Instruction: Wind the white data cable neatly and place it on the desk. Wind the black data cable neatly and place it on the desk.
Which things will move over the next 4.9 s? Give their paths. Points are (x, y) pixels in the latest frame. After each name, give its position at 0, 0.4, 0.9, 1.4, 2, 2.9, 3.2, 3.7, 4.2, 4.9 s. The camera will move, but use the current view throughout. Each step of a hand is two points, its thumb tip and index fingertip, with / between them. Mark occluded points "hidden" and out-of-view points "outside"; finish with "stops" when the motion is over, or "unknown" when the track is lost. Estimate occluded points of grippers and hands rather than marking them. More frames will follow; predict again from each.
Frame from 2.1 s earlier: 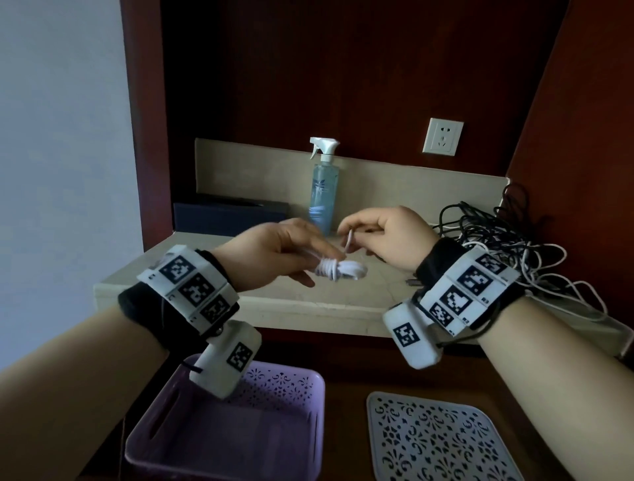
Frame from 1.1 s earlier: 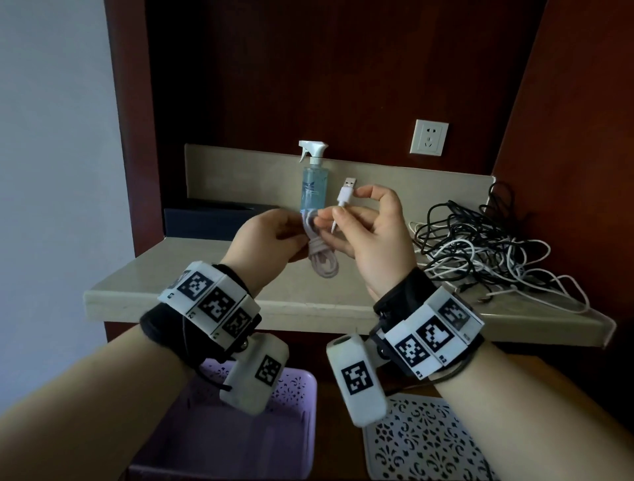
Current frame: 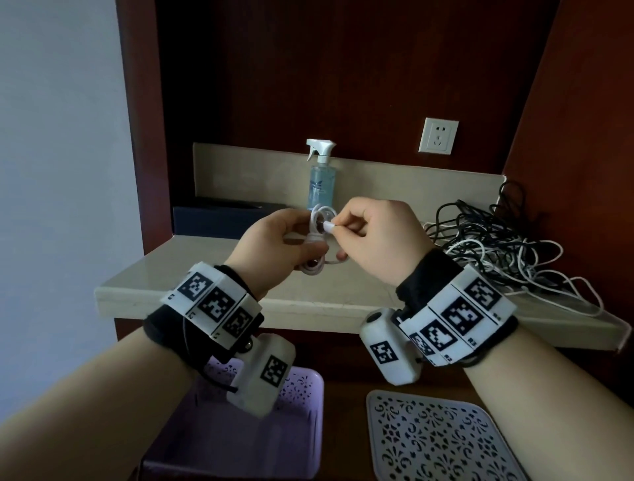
white data cable: (317, 238) (318, 244) (320, 235) (324, 240) (315, 233) (305, 238) (297, 236) (288, 243) (259, 223) (233, 248)
left hand: (327, 242)/(327, 217) (329, 251)/(333, 206) (305, 238)/(295, 216) (310, 249)/(321, 232) (301, 238)/(317, 227) (299, 242)/(305, 235) (289, 240)/(296, 239) (275, 243)/(285, 245) (254, 218)/(251, 214) (214, 243)/(217, 241)
right hand: (331, 225)/(335, 233) (333, 222)/(340, 225) (329, 233)/(320, 214) (318, 248)/(317, 242) (344, 227)/(321, 216) (318, 226)/(311, 224) (314, 236)/(305, 216) (303, 247)/(294, 229) (266, 223)/(266, 217) (250, 240)/(247, 239)

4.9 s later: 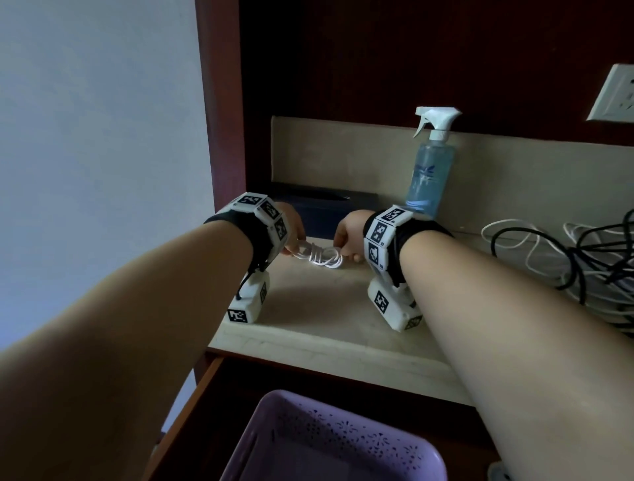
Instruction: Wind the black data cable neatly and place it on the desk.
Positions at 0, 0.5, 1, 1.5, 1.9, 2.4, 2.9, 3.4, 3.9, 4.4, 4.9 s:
black data cable: (535, 243) (535, 243) (535, 243) (564, 289) (546, 222) (464, 146) (354, 205) (451, 261) (458, 301) (420, 322) (454, 325)
left hand: (297, 247)/(299, 243) (391, 215)/(376, 195) outside/(628, 258) outside/(624, 305) outside/(607, 251) outside (404, 224)/(403, 258) (412, 248)/(470, 367) (550, 357)/(573, 427) (524, 337)/(552, 358) (603, 374)/(617, 343)
right hand: (341, 247)/(335, 243) (454, 229)/(447, 229) outside outside outside outside (464, 293)/(448, 306) outside/(573, 461) outside unknown

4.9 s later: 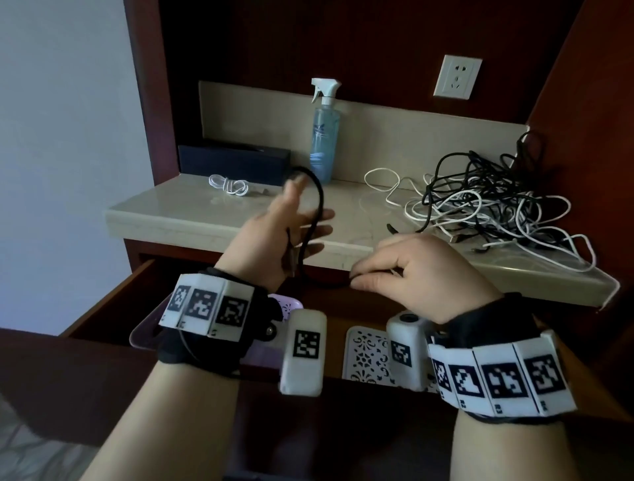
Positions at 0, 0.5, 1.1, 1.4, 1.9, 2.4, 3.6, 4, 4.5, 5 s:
black data cable: (313, 223) (266, 224) (356, 231) (337, 219) (360, 237) (362, 255) (353, 235) (350, 236) (351, 226) (326, 190)
left hand: (294, 177)/(317, 175) (212, 156)/(256, 163) (325, 182)/(361, 186) (297, 167)/(329, 163) (344, 209)/(370, 201) (362, 199)/(394, 223) (375, 213)/(386, 216) (352, 254)/(384, 248) (366, 239)/(390, 239) (323, 151)/(345, 172)
right hand: (346, 278)/(338, 273) (367, 277)/(359, 273) (381, 255)/(386, 252) (383, 269)/(379, 265) (377, 229)/(387, 221) (359, 234)/(366, 231) (363, 188)/(347, 186) (389, 153)/(378, 152) (387, 137)/(378, 134) (385, 180)/(366, 179)

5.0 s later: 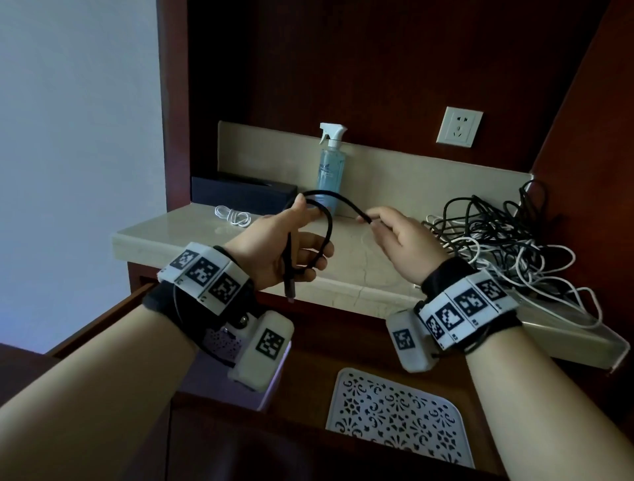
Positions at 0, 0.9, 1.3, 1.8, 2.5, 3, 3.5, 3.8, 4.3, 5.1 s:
black data cable: (312, 228) (294, 218) (298, 232) (329, 256) (311, 241) (311, 246) (305, 248) (296, 248) (312, 258) (278, 249)
left hand: (309, 192)/(333, 212) (268, 171)/(303, 190) (298, 172)/(311, 198) (337, 200)/(360, 253) (321, 249)/(349, 248) (322, 243)/(337, 243) (306, 240)/(334, 236) (294, 234)/(319, 231) (335, 238)/(336, 238) (267, 204)/(291, 220)
right hand: (371, 222)/(354, 219) (371, 258)/(361, 264) (342, 276)/(336, 279) (345, 226)/(350, 220) (392, 205)/(380, 208) (359, 236)/(346, 226) (354, 245)/(346, 242) (358, 272)/(342, 259) (355, 273)/(342, 272) (353, 299)/(352, 304)

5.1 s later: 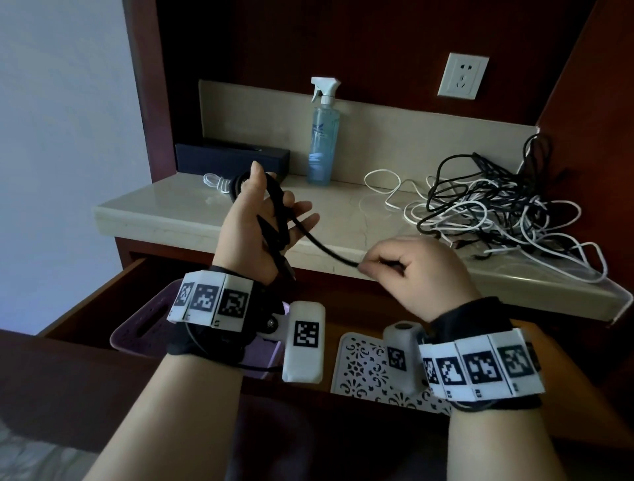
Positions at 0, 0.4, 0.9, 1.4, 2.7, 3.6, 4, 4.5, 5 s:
black data cable: (274, 213) (269, 219) (304, 239) (311, 231) (303, 213) (319, 213) (330, 214) (362, 223) (362, 201)
left hand: (259, 162)/(286, 180) (272, 163)/(280, 188) (333, 201)/(332, 212) (317, 246)/(343, 224) (318, 216)/(331, 203) (352, 186)/(332, 192) (369, 184)/(346, 198) (400, 240)/(380, 217) (381, 208)/(399, 196)
right hand: (356, 263)/(356, 268) (369, 255)/(368, 249) (351, 214)/(349, 207) (380, 201)/(377, 206) (348, 236)/(339, 250) (358, 234)/(353, 234) (386, 203)/(377, 202) (382, 179)/(376, 177) (460, 185)/(461, 187)

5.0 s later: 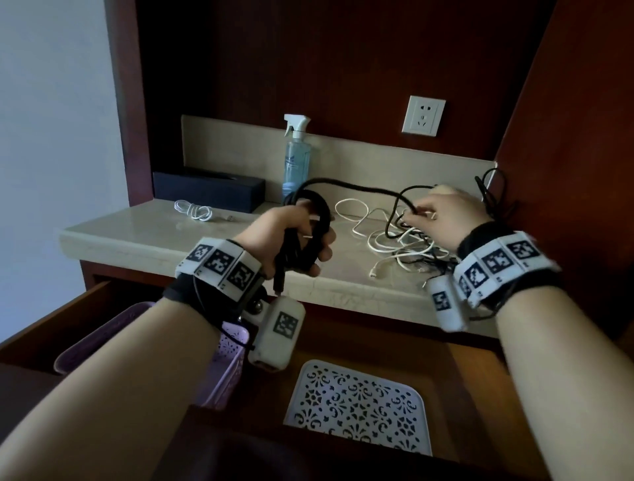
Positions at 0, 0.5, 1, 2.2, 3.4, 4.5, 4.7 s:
black data cable: (305, 228) (343, 189) (340, 174) (250, 227) (164, 249) (239, 284) (241, 281)
left hand: (311, 235)/(333, 224) (352, 189)/(368, 190) (342, 163)/(363, 162) (243, 214)/(280, 204) (174, 214)/(181, 221) (256, 315)/(280, 299) (266, 305)/(275, 297)
right hand: (402, 215)/(405, 217) (443, 126)/(439, 119) (418, 216)/(419, 227) (302, 235)/(311, 269) (307, 293)/(318, 293) (248, 230)/(249, 249) (244, 225)/(245, 247)

